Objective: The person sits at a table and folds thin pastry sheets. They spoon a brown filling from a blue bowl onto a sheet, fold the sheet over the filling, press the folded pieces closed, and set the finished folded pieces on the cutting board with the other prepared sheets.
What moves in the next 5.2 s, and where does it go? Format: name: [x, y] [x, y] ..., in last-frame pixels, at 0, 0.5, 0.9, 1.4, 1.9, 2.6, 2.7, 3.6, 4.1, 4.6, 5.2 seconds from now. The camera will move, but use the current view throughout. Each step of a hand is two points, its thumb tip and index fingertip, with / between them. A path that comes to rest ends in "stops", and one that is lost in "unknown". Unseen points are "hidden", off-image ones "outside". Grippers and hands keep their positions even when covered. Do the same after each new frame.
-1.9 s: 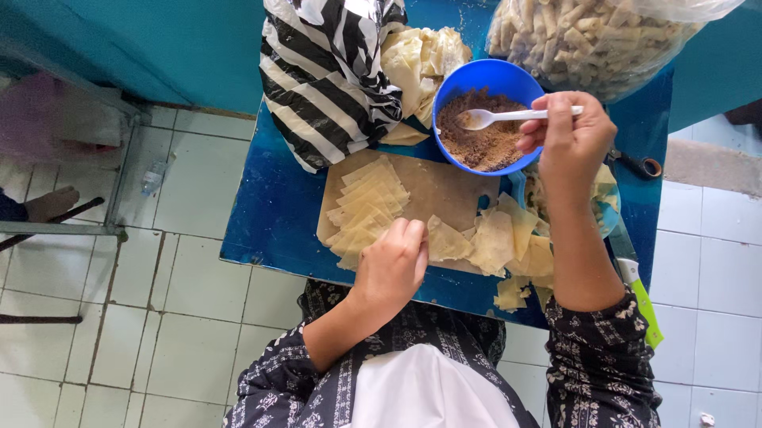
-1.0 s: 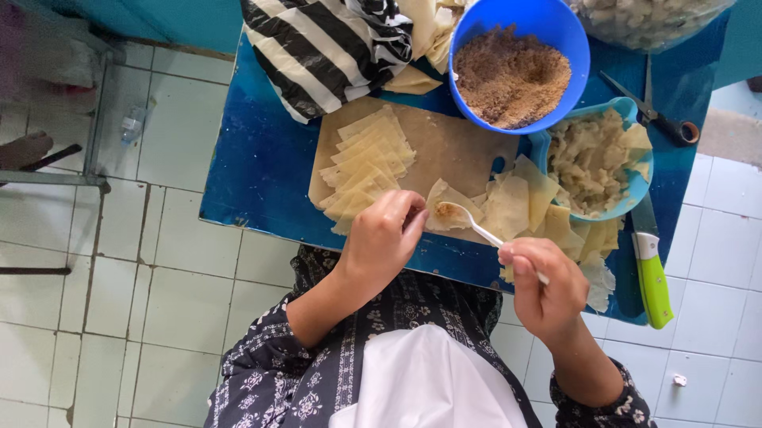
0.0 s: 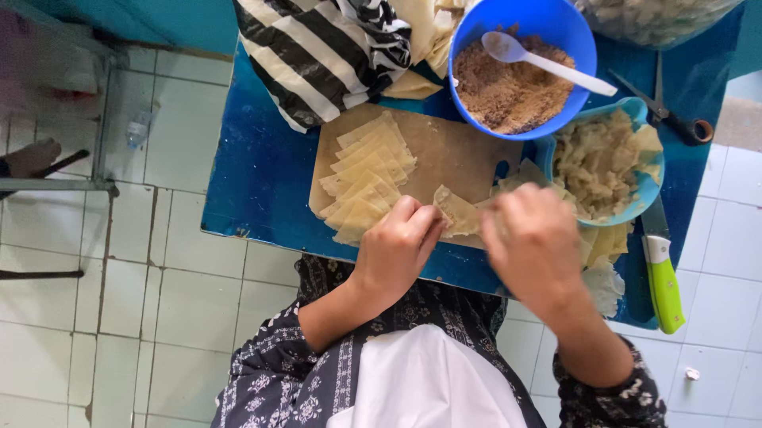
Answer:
thin pastry sheet: [456, 213] [455, 208] [449, 209] [451, 210] [442, 208] [441, 207] [442, 205] [442, 201] [436, 205] [438, 213] [446, 211]
left hand: [443, 225]/[436, 220] [441, 225]/[434, 217] [430, 221]/[430, 209] [429, 239]/[431, 215] [430, 241]/[435, 215] [432, 229]/[431, 221] [432, 237]/[434, 221] [437, 217]/[429, 212] [429, 219]/[425, 203] [415, 233]/[429, 214] [422, 229]/[436, 213]
right hand: [486, 207]/[498, 202] [473, 210]/[474, 197] [451, 217]/[461, 201] [481, 232]/[483, 218] [465, 240]/[454, 222] [452, 234]/[451, 219] [455, 232]/[451, 218] [454, 216]/[452, 208] [449, 219]/[449, 206] [472, 221]/[442, 201] [583, 229]/[565, 203]

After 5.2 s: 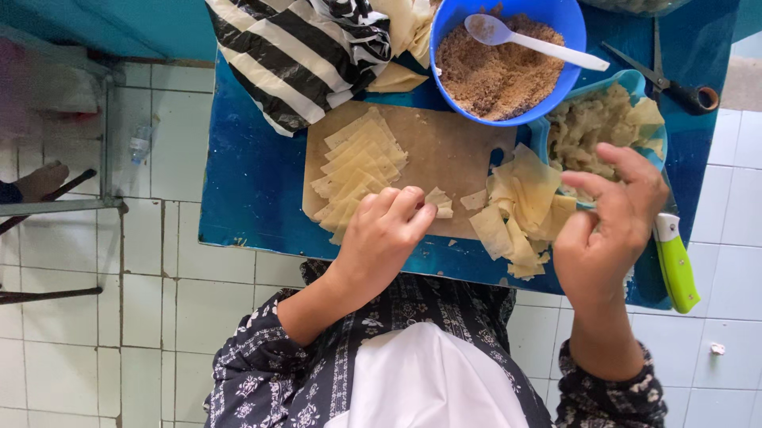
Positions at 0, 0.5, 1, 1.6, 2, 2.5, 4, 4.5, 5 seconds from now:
white plastic spoon: [536, 44] [536, 44] [536, 44] [536, 44] [536, 44] [536, 44] [534, 44] [513, 38] [562, 61]
thin pastry sheet: [438, 206] [435, 206] [434, 205] [433, 196] [431, 174] hidden hidden hidden hidden
thin pastry sheet: hidden hidden hidden hidden hidden hidden [450, 221] [455, 223] [432, 230]
left hand: [416, 226]/[428, 209] [412, 229]/[424, 210] [426, 214]/[418, 209] [419, 226]/[429, 197] [368, 184]/[366, 146] [308, 189]/[300, 182] [419, 223]/[414, 219] [433, 230]/[425, 228] [410, 226]/[409, 209]
right hand: [582, 214]/[561, 188] [605, 236]/[588, 192] [441, 223]/[439, 209] [446, 207]/[442, 195] [450, 177]/[450, 157] [561, 30]/[580, 2] [584, 58]/[615, 36] [542, 23]/[521, 29] [627, 53]/[603, 53]

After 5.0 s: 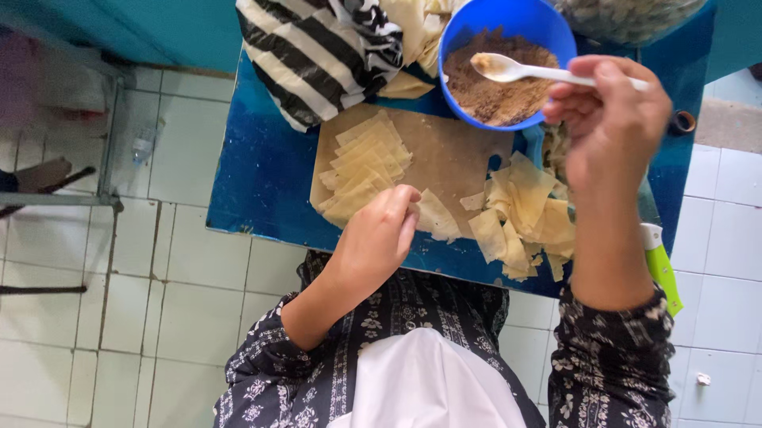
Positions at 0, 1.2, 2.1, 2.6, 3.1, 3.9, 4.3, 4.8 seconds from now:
white plastic spoon: [556, 75] [530, 220] [486, 208] [471, 205] [506, 84] stops
thin pastry sheet: [435, 218] [434, 228] [429, 192] [424, 189] [427, 181] [416, 168] stops
left hand: [415, 212]/[415, 197] [428, 196]/[434, 170] [406, 194]/[402, 164] [405, 184]/[399, 150] [411, 193]/[413, 167] [407, 186]/[406, 157] [407, 182]/[409, 148] [399, 191]/[406, 180]
right hand: [611, 64]/[592, 63] [584, 234]/[557, 232] [521, 221]/[500, 212] [479, 240]/[467, 235] [517, 128]/[522, 119] [425, 176]/[433, 155] [429, 178]/[432, 166] [437, 190]/[440, 177]

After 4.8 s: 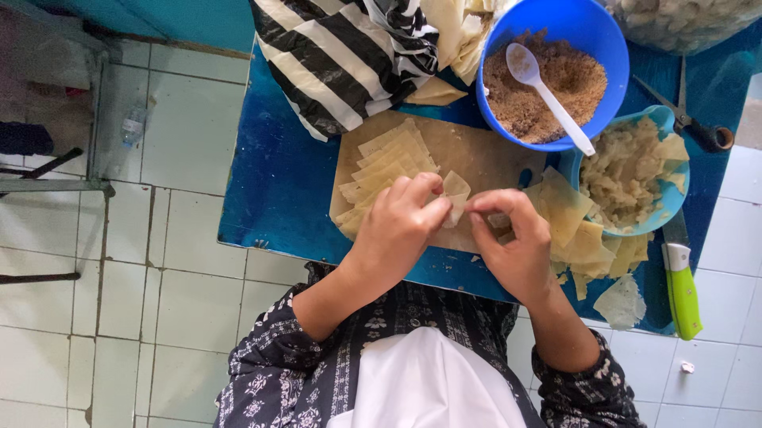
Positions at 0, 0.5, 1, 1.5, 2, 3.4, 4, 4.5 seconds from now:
left hand: [435, 219]/[444, 209] [438, 216]/[448, 196] [435, 222]/[451, 203] [447, 209]/[442, 207] [434, 208]/[442, 202] [445, 213]/[457, 186] [408, 199]/[422, 159] [346, 176]/[338, 151]
right hand: [475, 218]/[481, 207] [467, 224]/[467, 211] [461, 226]/[461, 213] [466, 218]/[465, 206] [466, 211]/[461, 199] [457, 219]/[458, 204] [457, 201]/[457, 181] outside

